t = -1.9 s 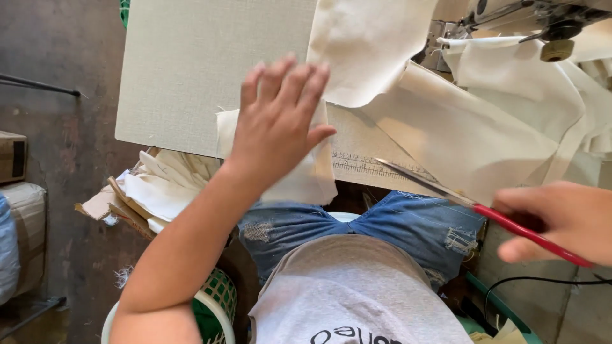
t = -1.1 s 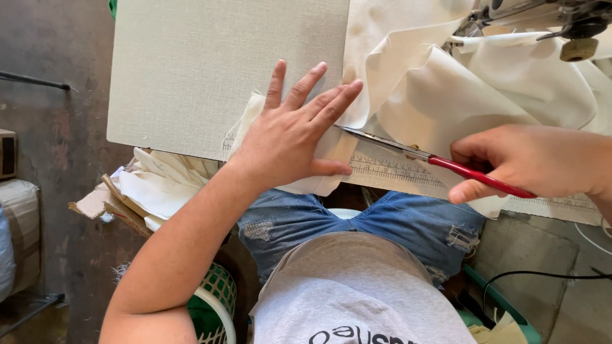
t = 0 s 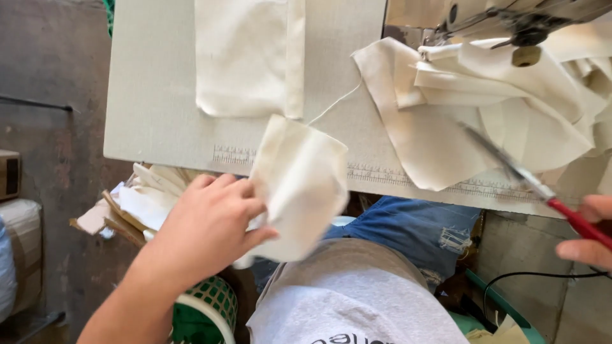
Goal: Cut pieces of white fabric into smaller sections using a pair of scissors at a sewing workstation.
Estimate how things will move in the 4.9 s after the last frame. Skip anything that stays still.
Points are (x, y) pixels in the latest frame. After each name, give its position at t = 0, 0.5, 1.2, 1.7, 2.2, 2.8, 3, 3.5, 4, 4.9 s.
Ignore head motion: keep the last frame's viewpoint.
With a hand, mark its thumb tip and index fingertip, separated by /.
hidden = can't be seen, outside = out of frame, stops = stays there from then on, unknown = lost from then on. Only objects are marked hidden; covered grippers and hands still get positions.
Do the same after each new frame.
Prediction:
red-handled scissors: hidden (494, 176) (398, 177) (388, 213) (530, 202) (545, 252) (422, 209) (535, 140) (461, 212) (445, 169)
white fabric piece: (296, 186) (308, 174) (308, 181) (339, 156) (444, 146) (408, 147) (394, 123) (556, 58) (511, 59) (511, 59)
white fabric piece: (249, 53) (272, 61) (283, 76) (230, 42) (236, 181) (259, 160) (257, 148) (265, 148) (301, 160) (312, 155)
white fabric piece: hidden hidden hidden hidden (238, 50) (262, 47) (262, 32) (265, 24) (311, 47) (356, 58)
left hand: (269, 209)/(264, 199) (326, 171)/(320, 105) (329, 175)/(327, 100) (340, 89)/(288, 17) (285, 214)/(277, 205) (317, 138)/(302, 78) (315, 133)/(301, 73) (316, 130)/(305, 76) (352, 130)/(345, 83) (351, 173)/(369, 94)

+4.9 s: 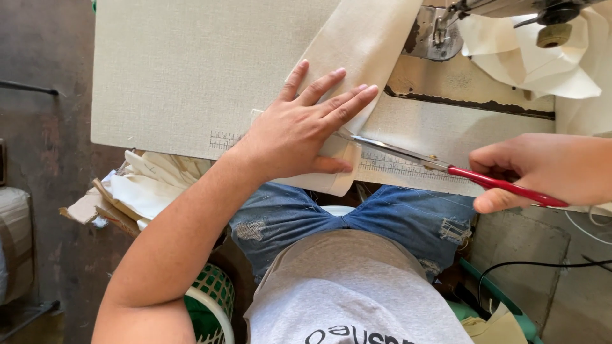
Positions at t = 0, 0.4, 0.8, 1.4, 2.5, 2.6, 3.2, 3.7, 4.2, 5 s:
red-handled scissors: (447, 169) (444, 157) (471, 197) (476, 173) (434, 156) (430, 177) (572, 167) (495, 215) (430, 166) (511, 179)
white fabric piece: (311, 156) (313, 149) (388, 122) (484, 104) (487, 95) (487, 95) (487, 95) hidden hidden hidden
white fabric piece: (359, 53) (328, 38) (252, 18) (268, 167) (307, 171) (324, 150) outside (501, 95) (501, 95) hidden
white fabric piece: hidden hidden hidden (356, 21) (367, 49) (364, 37) (321, 190) (362, 178) (359, 178) (476, 120)
white fabric piece: hidden hidden hidden hidden hidden hidden (291, 43) (322, 42) (320, 50) (268, 23)
left hand: (351, 173)/(372, 92) (361, 144)/(353, 58) (300, 72)/(286, 37) (324, 88)/(318, 39) (349, 115)/(320, 23) (351, 85)/outside (281, 200)/(269, 191) (347, 153)/(348, 86) (345, 160)/(360, 96) (298, 104)/(301, 79)
right hand: (465, 211)/(502, 193) (459, 203)/(498, 190) (472, 231)/(496, 239) (480, 210)/(494, 212) (437, 208)/(473, 203) (432, 225)/(461, 220) (576, 189)/(579, 208) (508, 255)/(536, 252) (446, 208)/(491, 188) (516, 207)/(516, 217)

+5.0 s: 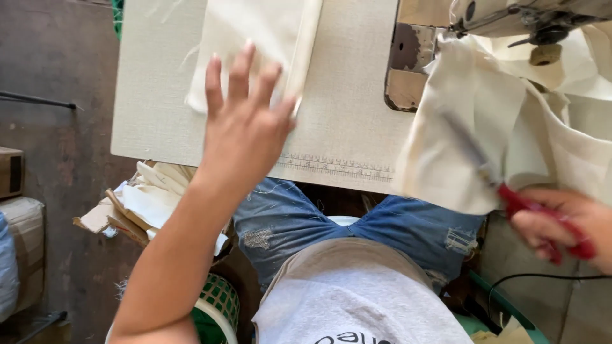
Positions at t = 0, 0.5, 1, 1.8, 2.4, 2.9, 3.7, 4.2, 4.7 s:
red-handled scissors: (501, 189) (529, 196) (430, 195) (409, 220) (480, 226) (442, 193) (390, 206) (572, 138) (474, 211)
white fabric piece: (459, 134) (486, 135) (486, 135) (486, 135) hidden hidden hidden hidden hidden
white fabric piece: (253, 53) (281, 155) (296, 163) (316, 166) (423, 121) (423, 121) (423, 121) hidden hidden
white fabric piece: hidden (305, 44) (327, 68) (267, 41) (271, 160) (280, 167) (307, 163) (543, 92) (467, 92)
white fabric piece: hidden hidden hidden hidden (267, 51) (292, 62) (233, 48) (230, 158) (299, 157)
white fabric piece: hidden hidden hidden hidden hidden hidden hidden (244, 43) (328, 58)
left hand: (290, 120)/(293, 97) (340, 135)/(338, 90) (356, 183)/(368, 105) (365, 69)/(319, 5) (315, 171)/(309, 134) (337, 171)/(341, 96) (346, 77)/(301, 6) (251, 205)/(281, 200) (353, 179)/(366, 101)
right hand: (507, 217)/(508, 227) (530, 238)/(528, 228) (443, 234)/(482, 223) (425, 255)/(451, 252) (492, 268)/(519, 267) (457, 230)/(493, 221) (407, 240)/(435, 233) (573, 142)/(565, 176) (488, 246)/(518, 242)

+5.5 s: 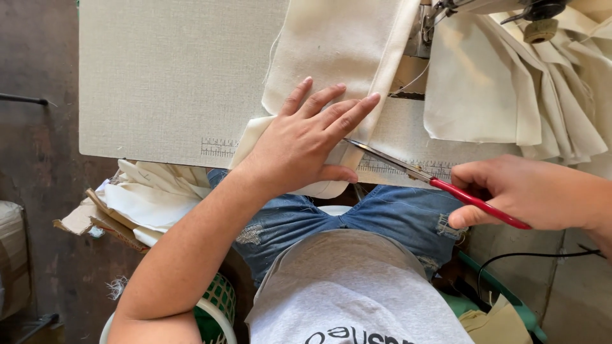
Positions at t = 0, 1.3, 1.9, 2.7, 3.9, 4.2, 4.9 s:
red-handled scissors: (431, 181) (453, 178) (428, 164) (568, 126) (446, 159) (406, 215) (499, 216)
white fabric piece: (296, 158) (427, 96) (427, 96) hidden hidden hidden hidden
white fabric piece: (339, 57) (287, 165) (301, 160) (499, 74) (497, 67) (497, 67) hidden
white fabric piece: hidden (317, 28) (318, 51) (235, 132) (295, 162) (329, 143) (476, 69)
white fabric piece: hidden hidden hidden (247, 23) (292, 41) (264, 19) (278, 144)
left hand: (358, 183)/(373, 98) (346, 148)/(349, 61) (354, 173)/(354, 93) (282, 200)/(280, 175) (363, 123)/(345, 36) (358, 55)/outside (333, 143)/(325, 74)
right hand: (444, 222)/(484, 211) (463, 217)/(493, 210) (443, 210)/(484, 189) (564, 145)/(567, 176) (456, 202)/(490, 195) (429, 244)/(443, 248) (508, 255)/(531, 253)

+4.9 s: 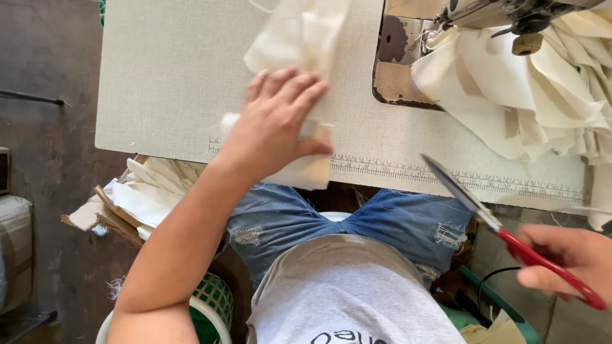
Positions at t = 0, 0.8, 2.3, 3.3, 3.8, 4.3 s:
red-handled scissors: (500, 231) (456, 152) (412, 179) (399, 204) (545, 186) (451, 187)
white fabric piece: (282, 153) (305, 153) (426, 106) (426, 106) hidden hidden
white fabric piece: (301, 38) (291, 34) (306, 171) (358, 122) (519, 96) (529, 88)
white fabric piece: hidden hidden (300, 52) (231, 13) (262, 143) (321, 140)
white fabric piece: hidden hidden hidden hidden (360, 27) (397, 53)
left hand: (335, 154)/(329, 88) (360, 119)/(335, 35) (335, 167)/(331, 85) (295, 53)/(278, 17) (311, 126)/(306, 87) (367, 163)/(377, 100)
right hand: (508, 271)/(532, 269) (455, 203)/(491, 204) (425, 213)/(458, 207) (415, 239)/(430, 241) (546, 220)/(560, 226) (467, 226)/(495, 217)

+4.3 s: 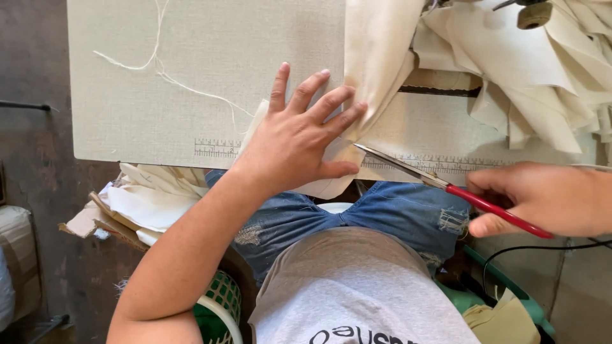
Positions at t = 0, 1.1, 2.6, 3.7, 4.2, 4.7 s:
red-handled scissors: (447, 187) (474, 168) (439, 195) (351, 185) (451, 130) (411, 198)
white fabric piece: (306, 153) (391, 88) (472, 87) (472, 87) hidden hidden
white fabric piece: (382, 53) outside (306, 158) (356, 106) (478, 80) (461, 99)
white fabric piece: hidden hidden (284, 28) outside outside (243, 70)
left hand: (357, 171)/(364, 103) (335, 75)/(293, 23) (327, 162)/(314, 62) (349, 28)/outside (295, 66)/(287, 36) (273, 149)/(278, 146)
right hand: (464, 228)/(494, 216) (485, 190)/(480, 200) (451, 230)/(479, 225) (382, 203)/(366, 230) (488, 145)/(440, 173) (411, 241)/(409, 237)

